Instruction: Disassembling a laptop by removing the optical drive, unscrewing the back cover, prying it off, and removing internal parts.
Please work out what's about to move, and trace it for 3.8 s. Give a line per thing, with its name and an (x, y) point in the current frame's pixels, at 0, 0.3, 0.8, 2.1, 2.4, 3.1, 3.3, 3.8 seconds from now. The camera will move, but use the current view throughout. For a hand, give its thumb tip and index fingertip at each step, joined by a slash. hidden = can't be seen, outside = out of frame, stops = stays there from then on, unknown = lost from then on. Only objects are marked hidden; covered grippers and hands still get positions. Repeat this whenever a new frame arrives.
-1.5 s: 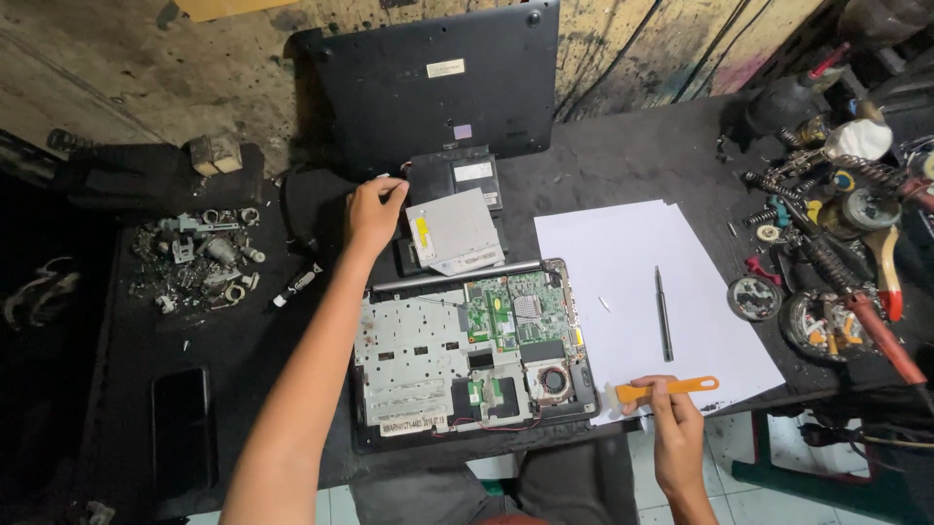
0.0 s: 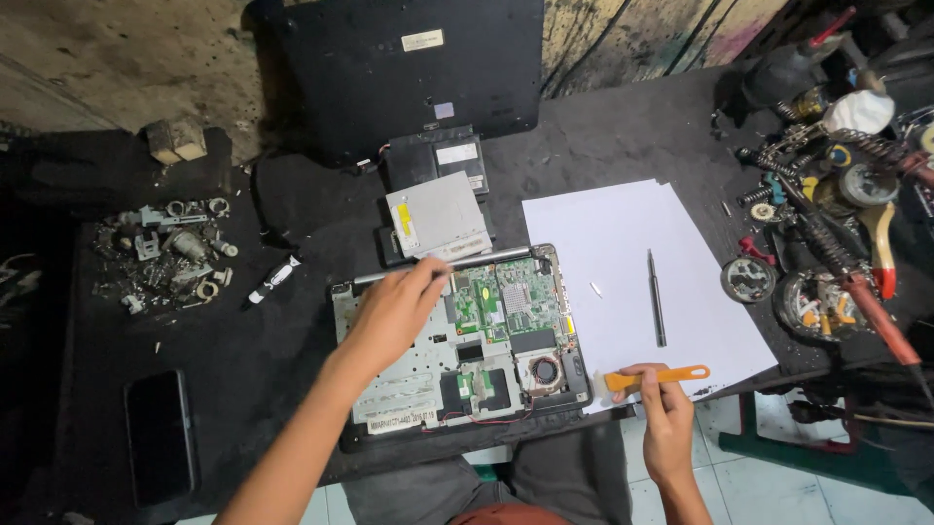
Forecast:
left hand: (444, 284)/(445, 283) (404, 374)/(410, 385) (503, 391)/(506, 336) (460, 339)/(496, 330) (486, 336)/(496, 335) (409, 244)/(414, 239) (304, 172)/(301, 166) (496, 424)/(496, 403)

